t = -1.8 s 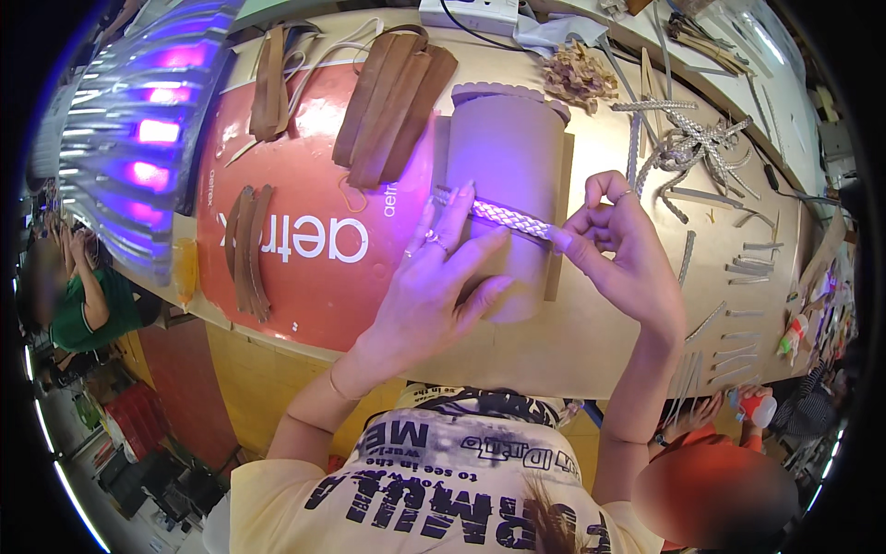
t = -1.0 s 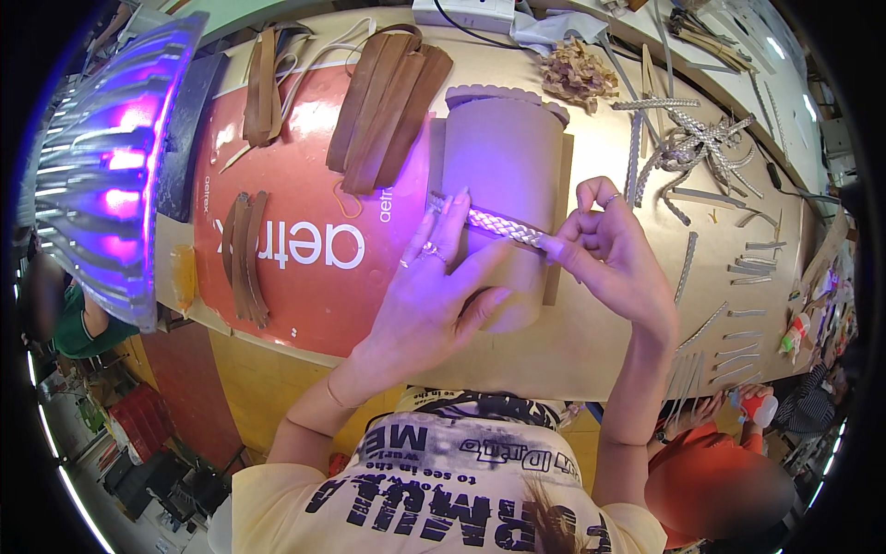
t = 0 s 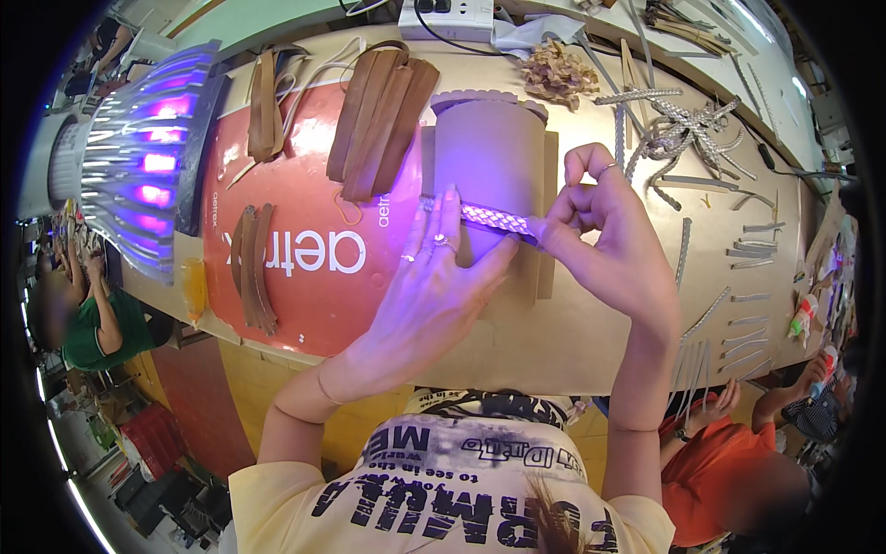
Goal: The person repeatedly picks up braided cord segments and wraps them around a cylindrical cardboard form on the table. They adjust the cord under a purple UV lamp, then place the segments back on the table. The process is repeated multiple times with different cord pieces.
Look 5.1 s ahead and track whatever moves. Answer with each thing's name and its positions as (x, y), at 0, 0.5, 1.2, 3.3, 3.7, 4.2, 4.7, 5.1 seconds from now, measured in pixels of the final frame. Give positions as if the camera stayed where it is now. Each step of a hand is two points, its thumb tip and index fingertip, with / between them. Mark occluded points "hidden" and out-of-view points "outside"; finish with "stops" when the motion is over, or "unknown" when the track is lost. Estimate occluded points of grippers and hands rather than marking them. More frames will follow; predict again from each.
silver braid on brown leather strap: (491, 217) (492, 219) (490, 221) (477, 226) (484, 226) (483, 228) (477, 213) (464, 208)
left hand: (489, 280)/(512, 230) (493, 284)/(513, 234) (491, 289)/(515, 235) (505, 305)/(499, 230) (503, 299)/(507, 231) (500, 298)/(512, 235) (526, 300)/(530, 226) (546, 308)/(527, 217)
right hand: (537, 228)/(564, 186) (539, 234)/(569, 202) (535, 233)/(563, 202) (527, 241)/(553, 199) (542, 242)/(567, 191) (534, 239)/(567, 200) (556, 230)/(571, 214) (538, 205)/(549, 175)

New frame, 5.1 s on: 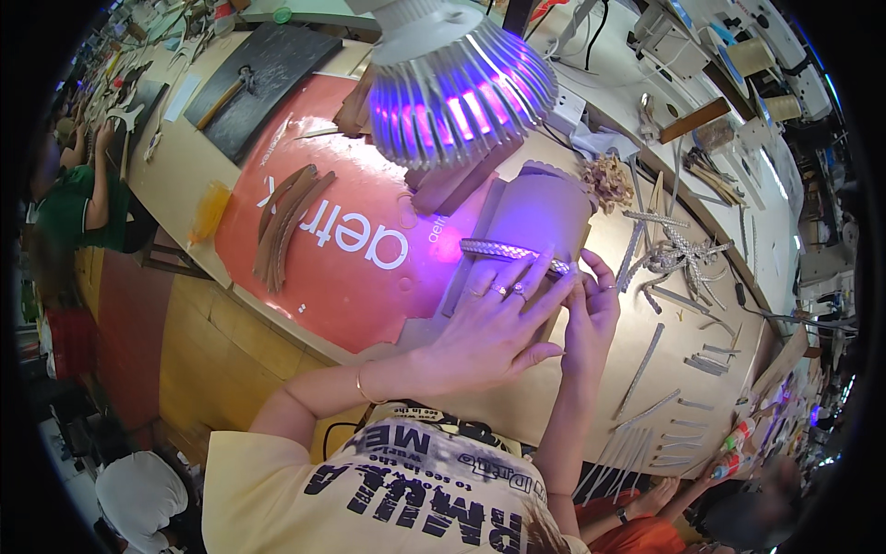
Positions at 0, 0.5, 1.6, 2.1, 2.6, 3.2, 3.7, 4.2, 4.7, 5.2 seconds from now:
silver braid on brown leather strap: (515, 252) (543, 261) (525, 253) (536, 246) (539, 294) (510, 280) (535, 241) (504, 244) (294, 205) hidden
left hand: (553, 349)/(566, 274) (534, 325)/(535, 244) (512, 292)/(477, 221) (515, 279)/(506, 237) (511, 284)/(535, 256) (483, 265)/(503, 254) (505, 226)/(521, 228) (486, 247)/(510, 234) (295, 237)/(301, 225) (338, 214)/(316, 179)
right hand: (569, 271)/(581, 253) (594, 287)/(607, 276) (534, 315)/(565, 289) (555, 286)/(569, 272) (554, 337)/(556, 329) (526, 325)/(533, 312) (560, 270)/(564, 266) (522, 286)/(535, 257) (478, 332)/(487, 297) (718, 404)/(727, 411)

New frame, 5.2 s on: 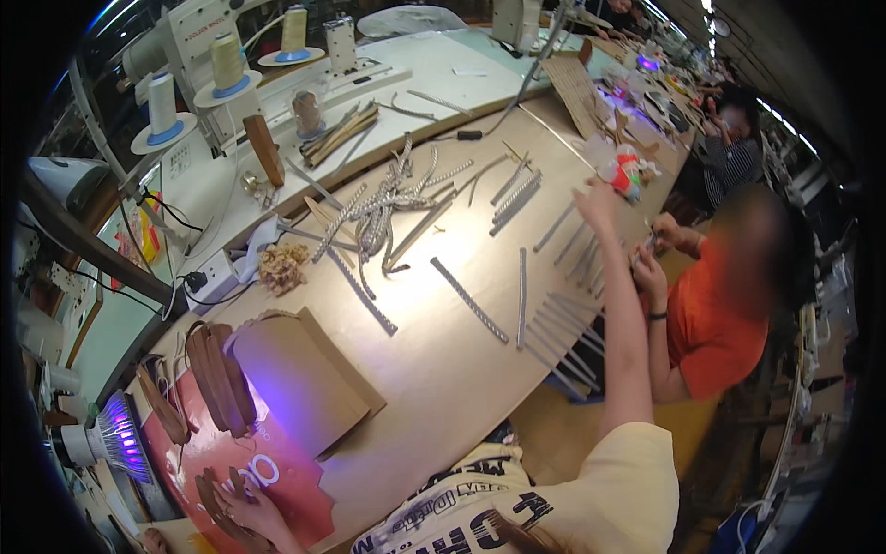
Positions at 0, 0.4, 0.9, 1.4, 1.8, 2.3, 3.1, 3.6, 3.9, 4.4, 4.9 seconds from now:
glue bottle with red label: (608, 166) (608, 166) (618, 123) (412, 297) (316, 379) outside hidden hidden hidden outside outside
left hand: (240, 479)/(210, 478) (237, 512)/(206, 514) (230, 498)/(187, 504) (368, 371)/(375, 340) (334, 435)/(313, 394) outside (267, 447)/(238, 427) (409, 413)/(390, 381) (244, 504)/(228, 488) (224, 549)/(234, 534) (248, 550)/(265, 545)
right hand: (574, 192)/(588, 181) (550, 128)/(551, 112) (630, 125)/(616, 132) (454, 288)/(414, 295) (324, 399)/(311, 370) (328, 444)/(323, 441) (429, 388)/(433, 364) (402, 379)/(406, 357) (406, 377)/(405, 362) (456, 433)/(449, 425) (492, 490)/(481, 487)

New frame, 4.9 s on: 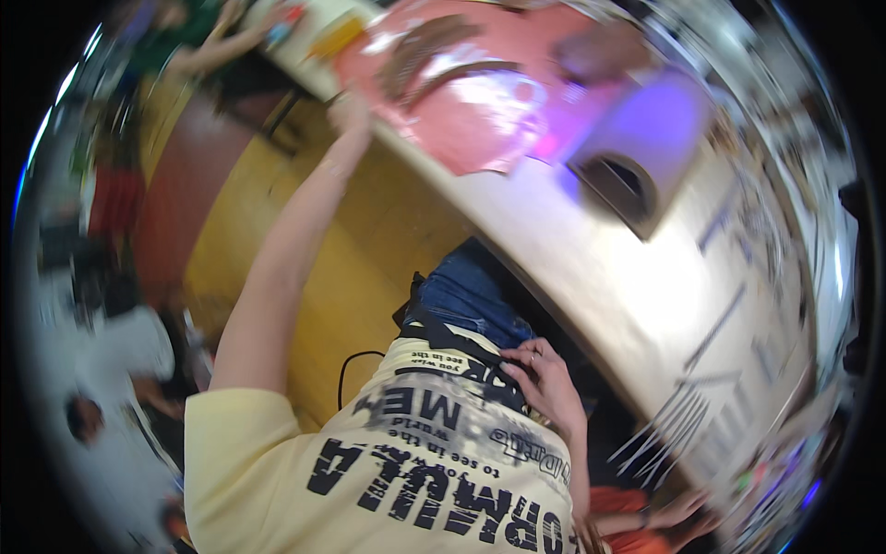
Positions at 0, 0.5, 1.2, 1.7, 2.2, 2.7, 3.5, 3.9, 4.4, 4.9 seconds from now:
left hand: (349, 78)/(354, 100) (399, 68)/(382, 89) (395, 67)/(370, 91) (392, 68)/(371, 89) (396, 69)/(373, 91) (394, 70)/(372, 92) (387, 73)/(375, 93) (386, 74)/(374, 91) (383, 75)/(369, 99) (339, 85)/(323, 112)
right hand: (506, 369)/(506, 354) (530, 342)/(519, 335) (510, 276)/(505, 264) (452, 226)/(449, 215) (459, 220)/(460, 213) (460, 222)/(463, 216) (508, 263)/(509, 259) (531, 279)/(530, 277) (567, 267)/(562, 268) (607, 311)/(602, 304)

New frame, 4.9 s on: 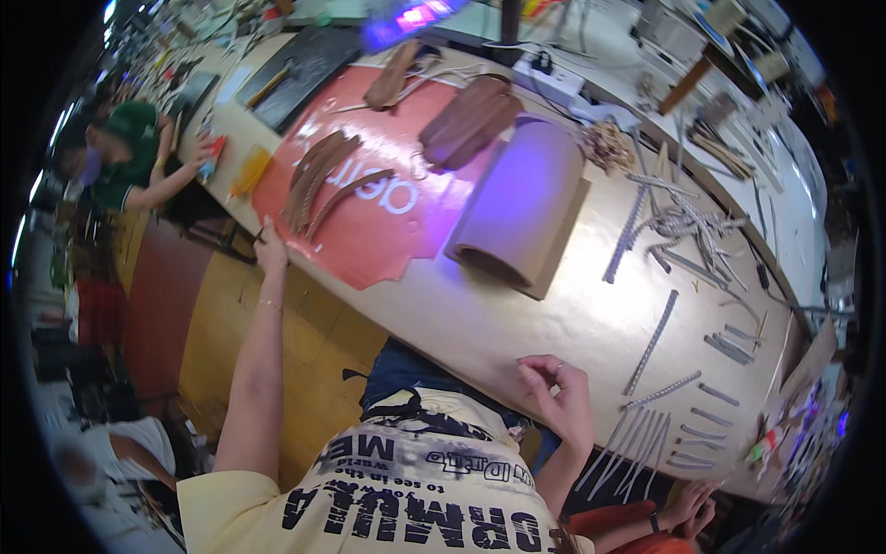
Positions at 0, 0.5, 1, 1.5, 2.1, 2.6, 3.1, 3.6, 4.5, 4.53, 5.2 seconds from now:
silver braided cord: (652, 342) (652, 342) (652, 342) (651, 331) (646, 283) (633, 286) (629, 289) (625, 279) (605, 244) (601, 242) (529, 177)
brown leather strip: hidden hidden hidden hidden hidden (478, 136) (477, 141) (450, 165) (542, 233) (541, 232) (516, 196)
cylindrical cardboard form: (523, 205) (523, 205) (523, 205) (520, 217) (510, 231) stops
left hand: (268, 216)/(264, 239) (235, 216)/(213, 244) (458, 164)/(457, 130) (562, 184)/(562, 143) (524, 112)/(526, 106) (512, 123)/(517, 115) (510, 119)/(514, 115) (461, 173)/(473, 162) (507, 202)/(498, 174) (506, 202)/(497, 174) (469, 154)/(480, 137)
right hand: (526, 371)/(522, 365) (576, 319)/(577, 313) (651, 347)/(663, 350) (651, 341)/(655, 344) (647, 303)/(643, 297) (635, 308)/(631, 304) (629, 311)/(627, 305) (625, 299)/(626, 291) (611, 272)/(610, 276) (609, 271)/(608, 275) (557, 204)/(554, 200)

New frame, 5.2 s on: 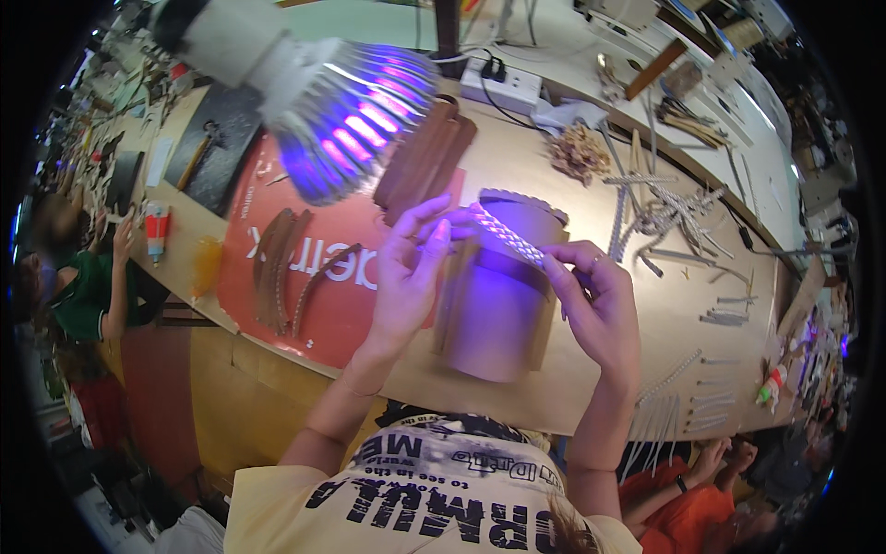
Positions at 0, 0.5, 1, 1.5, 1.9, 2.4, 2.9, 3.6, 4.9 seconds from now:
silver braided cord: (514, 240) (477, 216) (548, 273) (505, 276) (504, 271) stops
left hand: (443, 229)/(448, 198) (442, 217)/(431, 185) (495, 272)/(488, 250) (483, 268)/(478, 240) (473, 269)/(465, 235) (471, 270)/(462, 237) (461, 265)/(454, 230) (455, 256)/(450, 229) (468, 258)/(439, 267)
right hand: (550, 265)/(544, 256) (474, 222)/(472, 212) (558, 279)/(555, 282) (516, 278)/(519, 278) (509, 271)/(513, 270) (504, 265)/(509, 268) (506, 267)/(510, 269) (503, 265)/(513, 266) (521, 267)/(545, 243)

